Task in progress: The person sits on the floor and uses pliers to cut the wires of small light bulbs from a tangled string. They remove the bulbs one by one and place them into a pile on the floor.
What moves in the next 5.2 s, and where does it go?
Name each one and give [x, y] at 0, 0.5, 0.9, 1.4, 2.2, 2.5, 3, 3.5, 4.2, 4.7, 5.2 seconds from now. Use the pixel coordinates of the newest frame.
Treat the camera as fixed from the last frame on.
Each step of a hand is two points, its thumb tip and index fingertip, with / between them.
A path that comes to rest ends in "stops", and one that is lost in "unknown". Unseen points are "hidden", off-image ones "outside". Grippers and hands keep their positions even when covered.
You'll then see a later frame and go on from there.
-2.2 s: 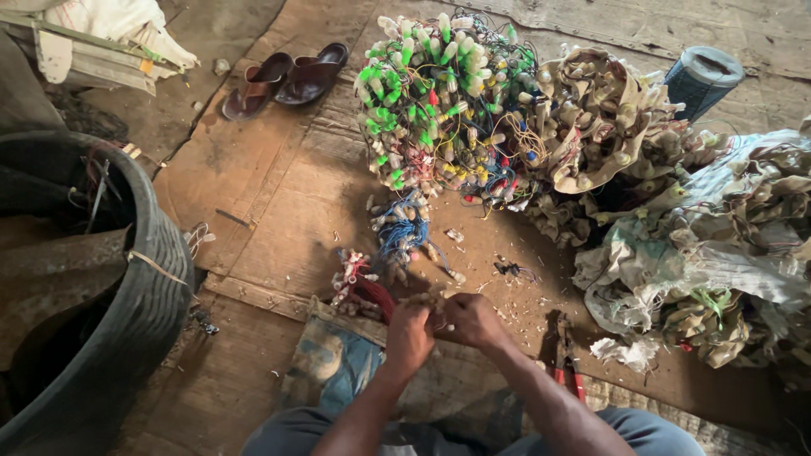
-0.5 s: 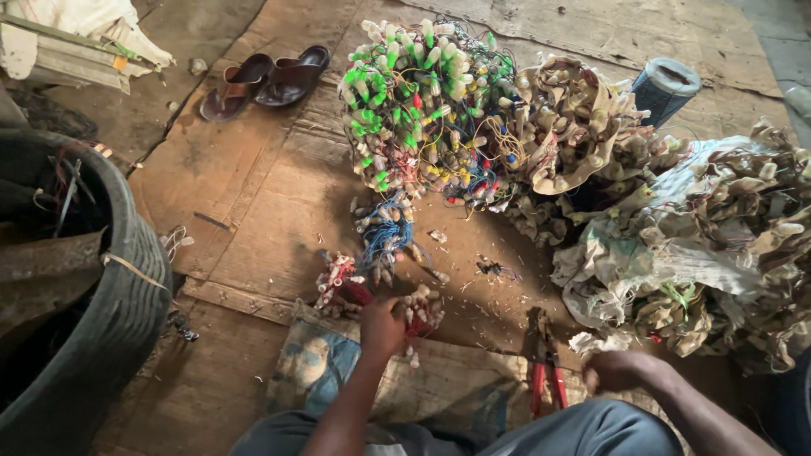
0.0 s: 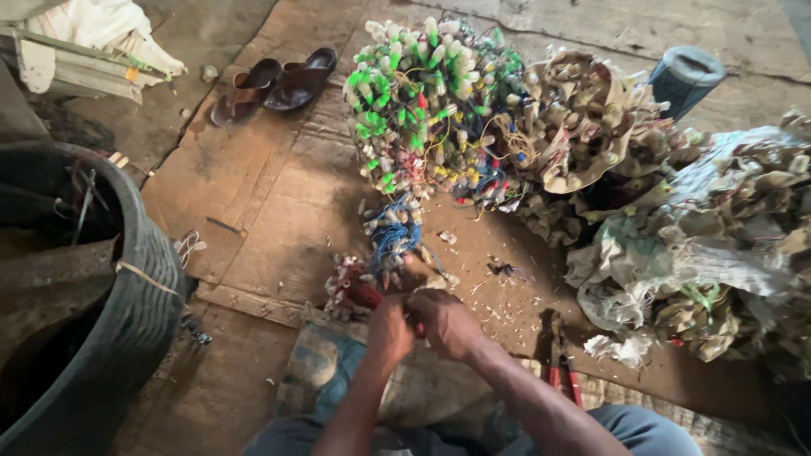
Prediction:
left hand: [416, 311]/[413, 298] [429, 311]/[428, 294] [433, 308]/[424, 295] [433, 317]/[418, 278] [435, 320]/[429, 283] [431, 304]/[424, 288] [422, 307]/[422, 296] [427, 306]/[425, 296] [419, 296]/[421, 310] [429, 320]/[421, 303] [438, 312]/[429, 298]
right hand: [419, 319]/[411, 303] [433, 307]/[434, 298] [433, 304]/[432, 295] [435, 306]/[432, 304] [446, 291]/[449, 281] [441, 288]/[440, 296] [435, 297]/[427, 287] [438, 295]/[433, 290] [444, 294]/[444, 291] [439, 293]/[450, 292] [433, 295]/[436, 295]

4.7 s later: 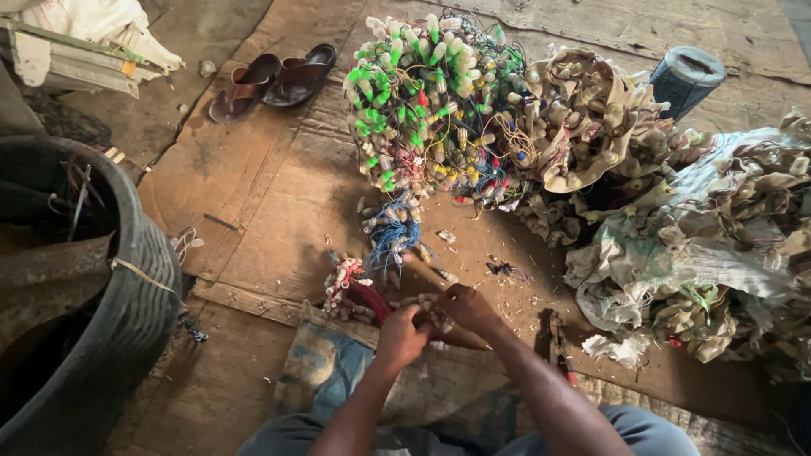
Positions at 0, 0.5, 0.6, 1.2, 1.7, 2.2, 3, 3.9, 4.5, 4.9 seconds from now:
left hand: [428, 325]/[420, 308] [438, 318]/[429, 304] [435, 318]/[425, 303] [429, 314]/[428, 302] [427, 309]/[425, 304] [429, 312]/[428, 312] [416, 309]/[415, 299] [412, 300]/[411, 295] [424, 310]/[418, 294] [422, 315]/[417, 306]
right hand: [439, 299]/[450, 297] [433, 300]/[436, 301] [428, 300]/[438, 303] [440, 299]/[440, 303] [444, 310]/[436, 304] [456, 292]/[459, 300] [431, 303]/[426, 294] [460, 278]/[458, 285] [428, 289]/[435, 306] [434, 301]/[429, 302]

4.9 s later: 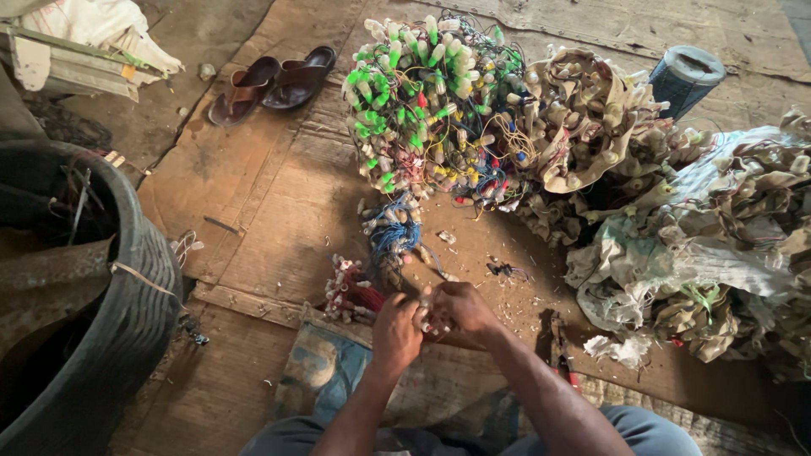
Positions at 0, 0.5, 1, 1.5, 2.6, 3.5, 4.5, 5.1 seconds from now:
right hand: [433, 300]/[428, 301] [439, 305]/[427, 298] [572, 314]/[582, 317] [582, 350]/[576, 330] [437, 308]/[434, 305] [443, 293]/[443, 301] [465, 291]/[459, 276] [446, 300]/[438, 298]

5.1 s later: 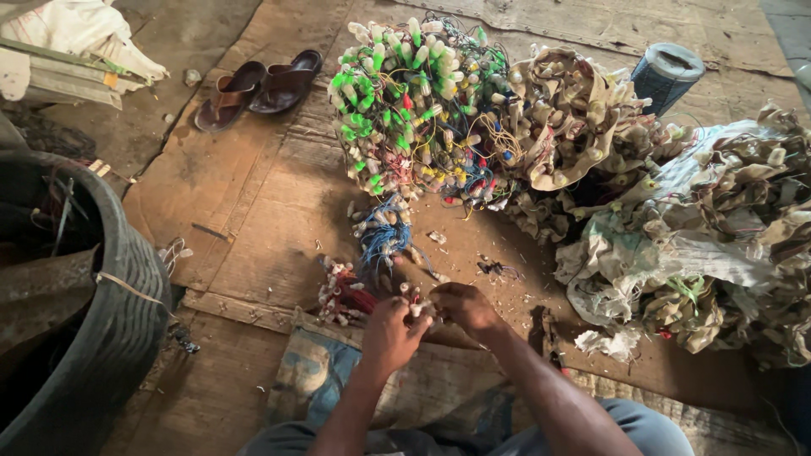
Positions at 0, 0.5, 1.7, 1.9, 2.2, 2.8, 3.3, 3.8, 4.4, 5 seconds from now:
left hand: [427, 318]/[411, 311] [420, 320]/[416, 310] [432, 340]/[431, 325] [428, 334]/[415, 328] [421, 314]/[412, 302] [417, 318]/[411, 308] [420, 319]/[414, 309] [415, 308]/[410, 303] [388, 303]/[394, 309] [391, 309]/[400, 310]
right hand: [440, 299]/[432, 297] [433, 300]/[432, 306] [431, 300]/[423, 303] [434, 293]/[431, 299] [427, 301]/[427, 307] [428, 320]/[423, 308] [428, 303]/[427, 305] [470, 273]/[461, 274] [630, 384]/[628, 385] [428, 308]/[419, 314]

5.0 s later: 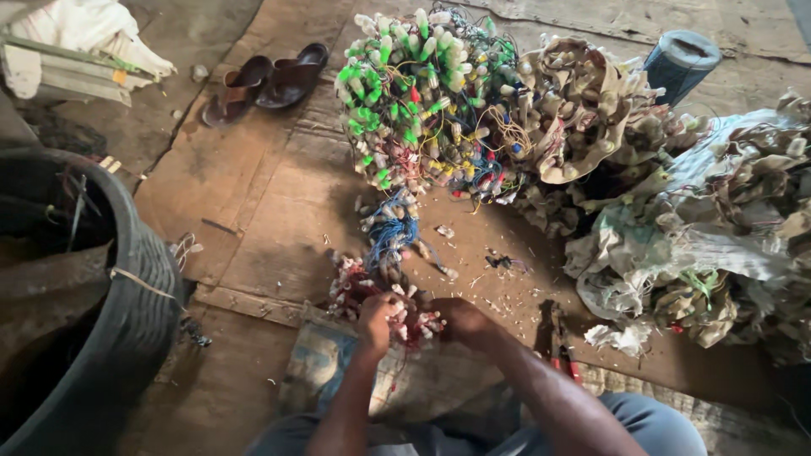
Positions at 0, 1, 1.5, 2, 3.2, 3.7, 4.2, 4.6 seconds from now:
left hand: [392, 307]/[401, 308] [419, 313]/[415, 308] [419, 312]/[414, 312] [417, 309]/[414, 308] [416, 312]/[414, 306] [416, 308]/[414, 306] [407, 298]/[402, 286] [406, 335]/[406, 320]
right hand: [428, 306]/[420, 312] [429, 319]/[425, 301] [428, 310]/[425, 303] [429, 309]/[421, 303] [427, 305]/[422, 301] [445, 299]/[443, 287] [442, 343]/[441, 321] [451, 340]/[449, 318]

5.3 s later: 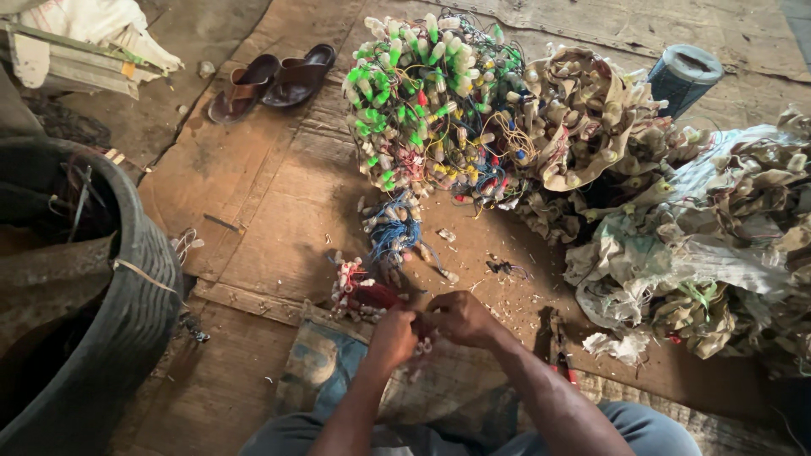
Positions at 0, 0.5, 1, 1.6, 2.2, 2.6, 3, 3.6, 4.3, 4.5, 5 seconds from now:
red-wired string light bundle: [381, 300] [375, 296] [374, 293] [376, 295] [385, 300] [385, 301] [373, 298] [399, 308] [393, 295] [387, 287] [384, 301]
left hand: [413, 328]/[414, 317] [416, 317]/[413, 305] [416, 320]/[415, 309] [416, 322]/[416, 312] [414, 305]/[408, 296] [398, 288]/[400, 282] [396, 283]/[402, 278] [392, 289]/[389, 295] [394, 291]/[393, 285] [389, 288]/[388, 282] [334, 279]/[317, 280]
right hand: [428, 318]/[428, 318] [436, 307]/[430, 296] [428, 304]/[429, 301] [431, 312]/[431, 303] [538, 299]/[535, 297] [648, 407]/[639, 403] [436, 370]/[430, 316] [452, 305]/[440, 308] [453, 286]/[439, 306] [446, 292]/[436, 299] [423, 317]/[418, 287]

